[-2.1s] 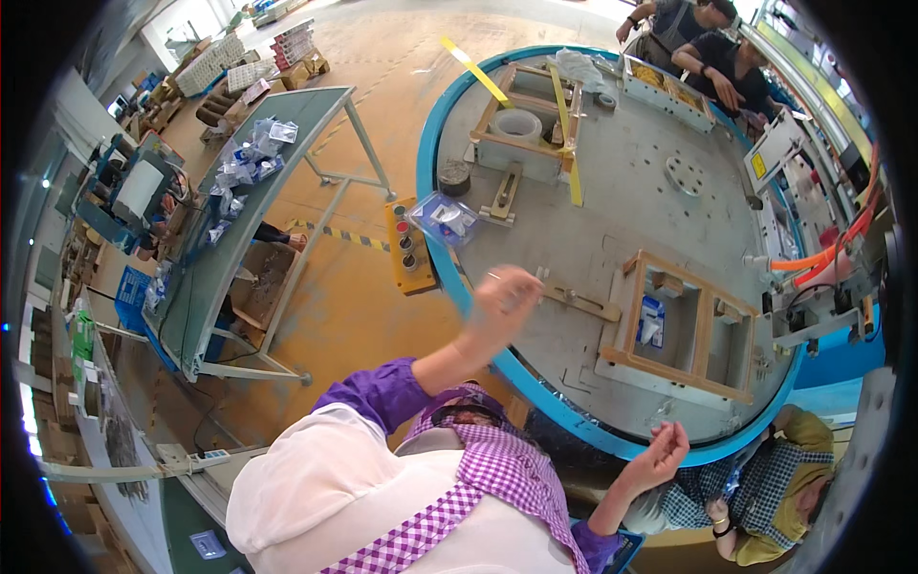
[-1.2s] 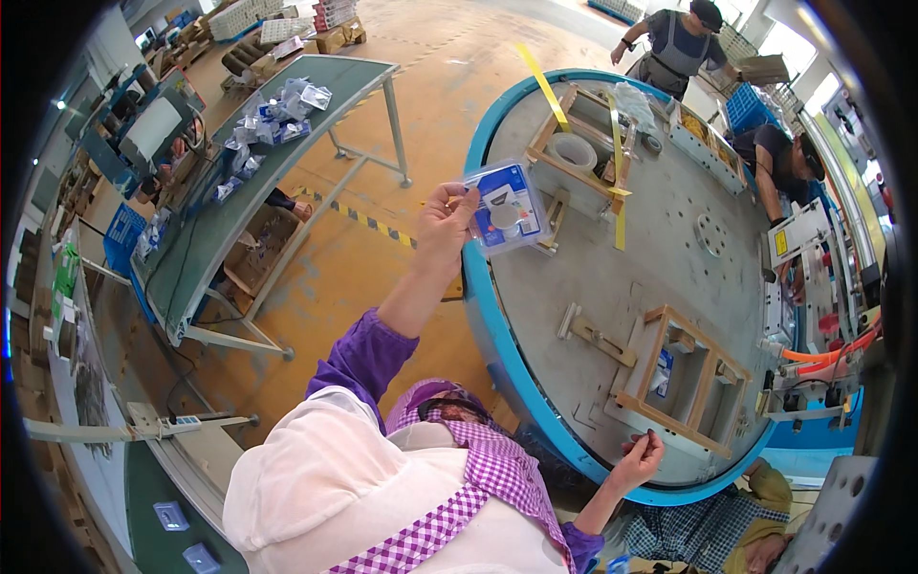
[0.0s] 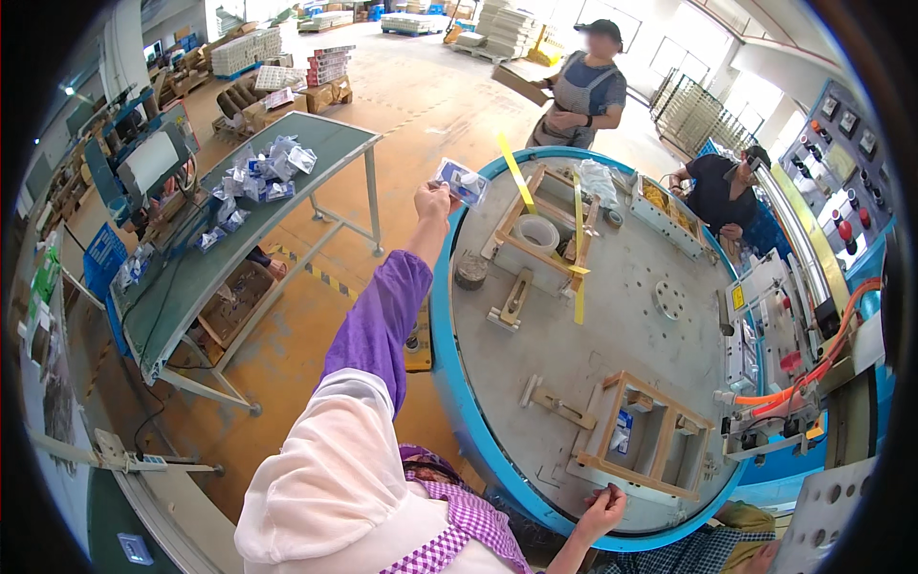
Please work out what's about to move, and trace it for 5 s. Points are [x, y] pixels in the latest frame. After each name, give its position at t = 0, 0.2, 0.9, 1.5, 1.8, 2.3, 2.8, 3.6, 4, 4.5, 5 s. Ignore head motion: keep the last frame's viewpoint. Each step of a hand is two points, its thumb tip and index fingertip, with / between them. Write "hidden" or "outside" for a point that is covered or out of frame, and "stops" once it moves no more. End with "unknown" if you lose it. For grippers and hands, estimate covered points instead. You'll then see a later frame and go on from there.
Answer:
blue-carded clear blister pack: [462, 182] [460, 175] [486, 195] [538, 231] [538, 231] hidden hidden hidden hidden hidden hidden
left hand: [447, 182]/[446, 183] [447, 186]/[445, 187] [486, 214]/[472, 209] [553, 479]/[568, 469] [557, 488]/[567, 484] [558, 490]/[563, 486] [557, 493]/[563, 489] [557, 498]/[563, 492] [558, 501]/[562, 495] [556, 496]/[561, 492] [549, 485]/[553, 483]
right hand: [611, 490]/[608, 486] [611, 492]/[609, 489] [608, 501]/[606, 498] [599, 485]/[599, 480] [601, 488]/[600, 484] [599, 485]/[596, 482] [600, 486]/[598, 484] [613, 435]/[624, 424] [621, 435]/[626, 434] [633, 484]/[636, 480] [618, 490]/[611, 490]

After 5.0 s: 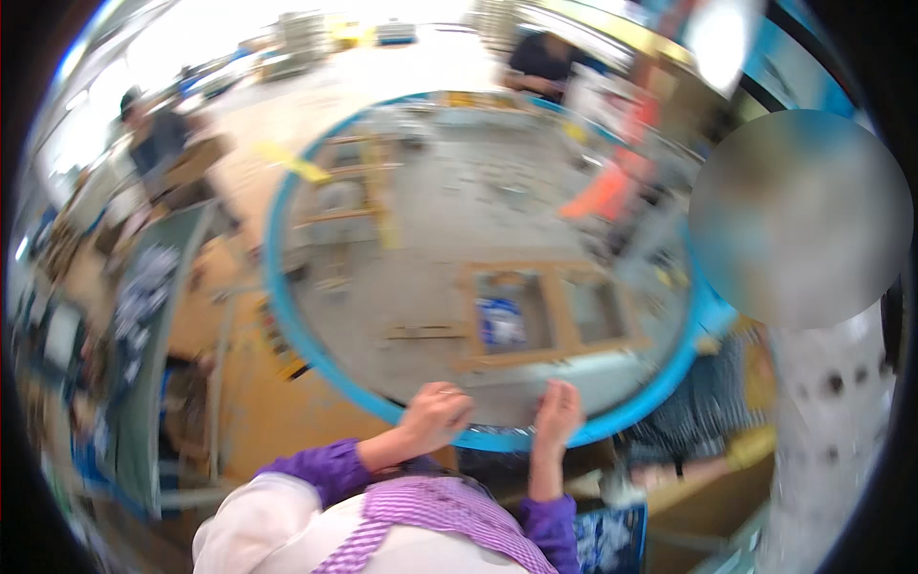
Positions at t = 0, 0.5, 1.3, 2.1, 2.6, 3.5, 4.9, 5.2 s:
blue-carded clear blister pack: hidden hidden [680, 343] [668, 334] [617, 373] [569, 408] [539, 462] [559, 459]
left hand: [466, 413]/[468, 409] [480, 404]/[477, 399] [486, 413]/[483, 408] [471, 410]/[472, 405] [567, 436]/[586, 381] [551, 409]/[560, 388] [530, 454]/[572, 428] [535, 446]/[563, 423]
right hand: [555, 385]/[549, 388] [570, 380]/[560, 388] [574, 393]/[568, 398] [681, 345]/[680, 353] [621, 383]/[623, 392] [598, 421]/[592, 419] [577, 429]/[575, 427] [591, 432]/[587, 426]

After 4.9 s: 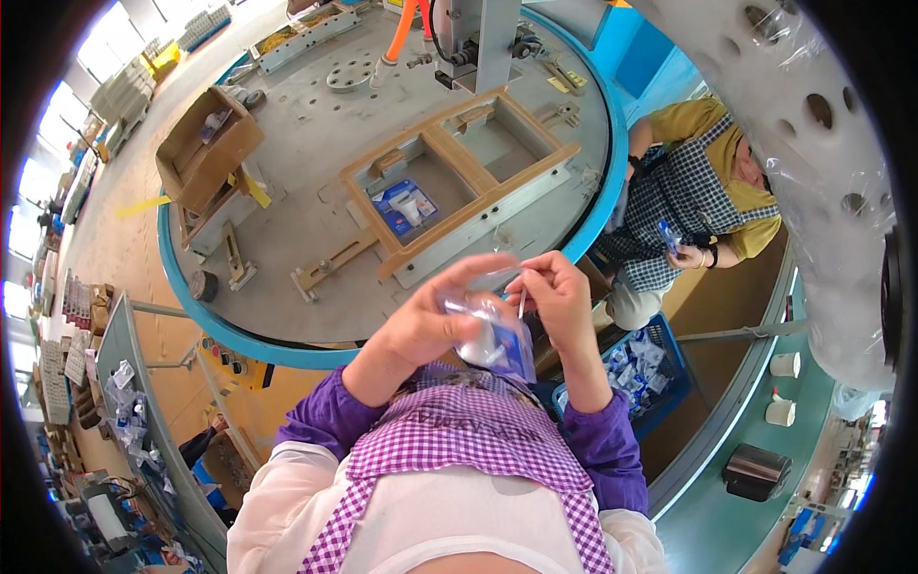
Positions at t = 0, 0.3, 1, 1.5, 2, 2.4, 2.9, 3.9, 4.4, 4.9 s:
blue-carded clear blister pack: [491, 336] [520, 316] [473, 290] [481, 262] [489, 296] [494, 300] [469, 332] [433, 394] [440, 393] [449, 406]
clear plastic trim strip: hidden hidden [611, 282] [558, 329] hidden hidden hidden hidden hidden hidden
left hand: [479, 331]/[515, 274] [493, 314]/[508, 273] [423, 254]/[432, 253] [448, 226]/[458, 228] [481, 268]/[487, 261] [493, 273]/[494, 262] [480, 282]/[477, 278] [429, 338]/[426, 333] [439, 337]/[437, 331] [448, 352]/[447, 345]
right hand: [530, 271]/[527, 270] [548, 266]/[541, 262] [653, 297]/[650, 305] [569, 306]/[578, 299] [520, 302]/[520, 297] [529, 306]/[525, 299] [517, 286]/[517, 270] [418, 335]/[427, 339] [431, 331]/[440, 333] [442, 334]/[454, 338]

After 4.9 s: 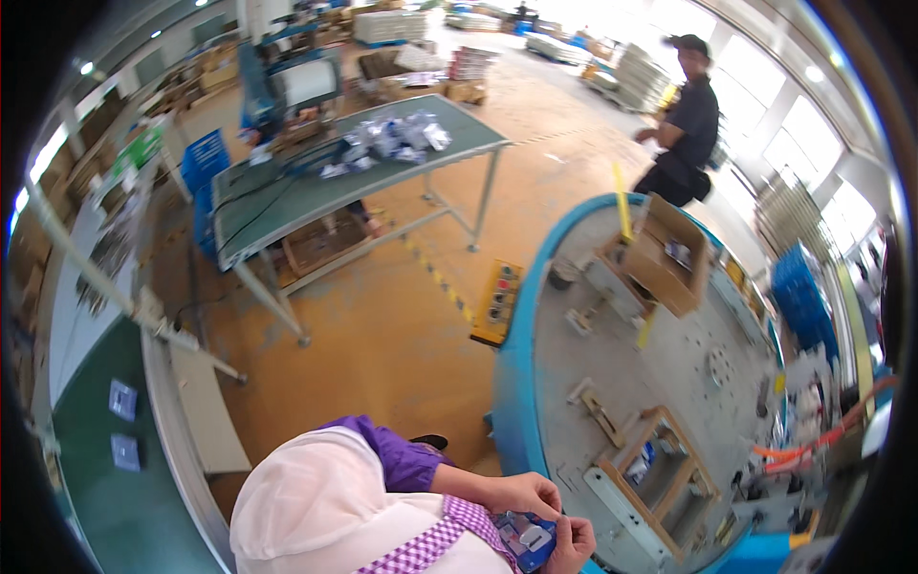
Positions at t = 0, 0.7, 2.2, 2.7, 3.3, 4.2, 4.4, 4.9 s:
blue-carded clear blister pack: [528, 540] [528, 554] [560, 554] [538, 573] hidden hidden hidden hidden
left hand: [554, 524]/[553, 520] [565, 544]/[560, 543] [593, 538]/[584, 546] [570, 556]/[565, 558] [560, 552]/[567, 554] [568, 555]/[575, 556] [576, 524]/[584, 524] [592, 531]/[595, 525]
right hand: [568, 519]/[562, 525] [572, 549]/[565, 553] outside/[564, 572] outside outside [600, 547]/[599, 547] [619, 516]/[611, 517] [621, 516]/[608, 521]

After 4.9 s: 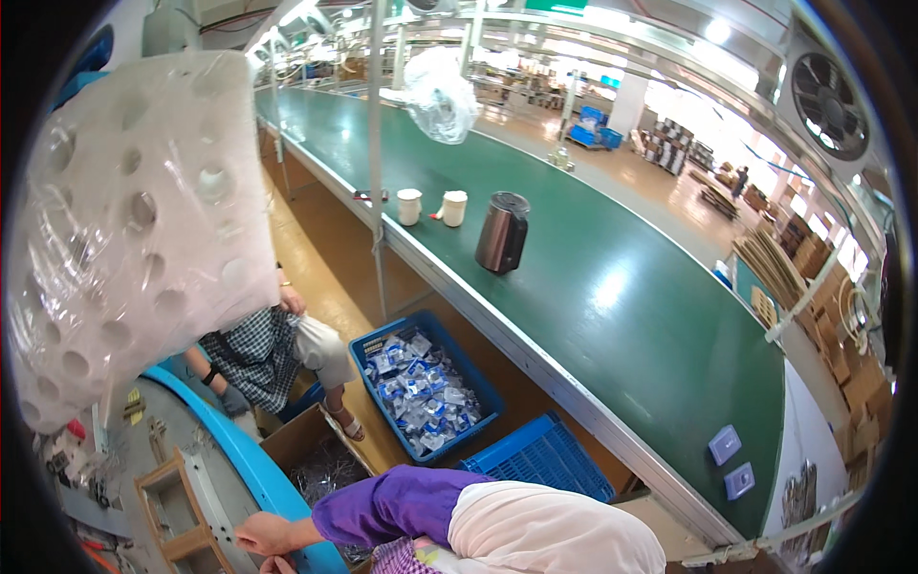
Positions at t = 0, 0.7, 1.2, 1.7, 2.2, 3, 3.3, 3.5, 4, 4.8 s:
blue-carded clear blister pack: hidden hidden hidden hidden hidden [184, 431] [184, 431] [184, 431] [193, 439] [262, 536]
left hand: [276, 560]/[271, 558] [270, 561]/[263, 559] [273, 560]/[264, 561] [261, 563]/[255, 561] [284, 555]/[278, 553] [305, 556]/[292, 555] [305, 559]/[292, 557] [303, 557]/[292, 555] [290, 543]/[262, 542] [248, 540]/[245, 532]
right hand: [242, 546]/[254, 542] [245, 550]/[255, 543] [253, 551]/[257, 544] [255, 557]/[254, 550] [275, 553]/[271, 546] [270, 537]/[267, 534] [253, 472]/[256, 474] [209, 397]/[214, 397] [195, 412]/[203, 411] [258, 492]/[263, 494]

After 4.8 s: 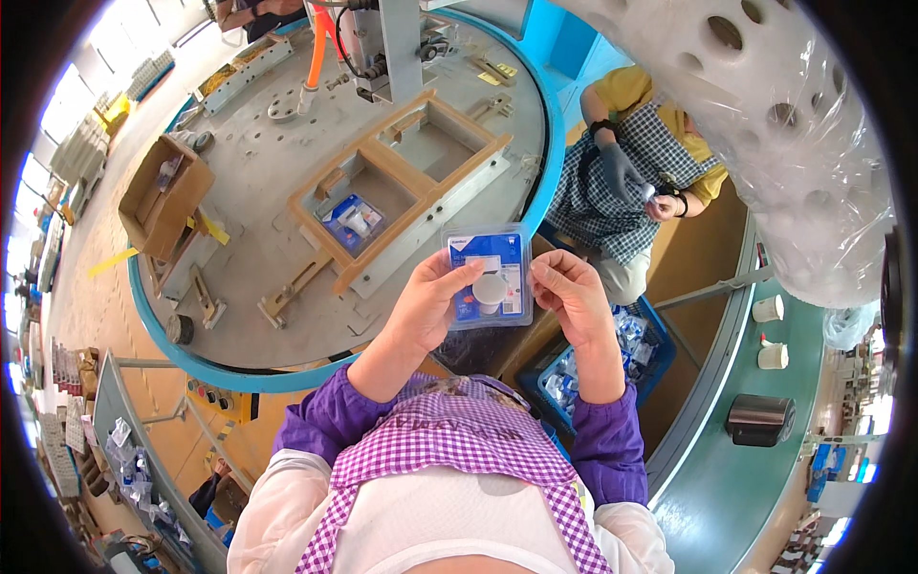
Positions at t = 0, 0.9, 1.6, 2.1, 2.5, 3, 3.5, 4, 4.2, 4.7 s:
blue-carded clear blister pack: [486, 277] [482, 307] [473, 308] [442, 298] [457, 310] [472, 339] [471, 342] [483, 353] [482, 328] [500, 374]
clear plastic trim strip: hidden hidden hidden hidden hidden hidden hidden [474, 299] [479, 303] [491, 312]
left hand: [476, 261]/[481, 253] [476, 294]/[482, 284] [472, 298]/[480, 289] [438, 275]/[445, 275] [456, 291]/[462, 287] [463, 314]/[470, 309] [453, 324]/[476, 316] [478, 344]/[496, 335] [491, 308]/[491, 288] [468, 373]/[490, 359]
right hand: [543, 265]/[538, 269] [533, 304]/[528, 302] [524, 300]/[519, 300] [586, 306]/[573, 309] [512, 304]/[504, 309] [526, 339]/[520, 341] [520, 329]/[517, 334] [524, 302]/[521, 312] [515, 298]/[513, 307] [522, 309]/[526, 320]

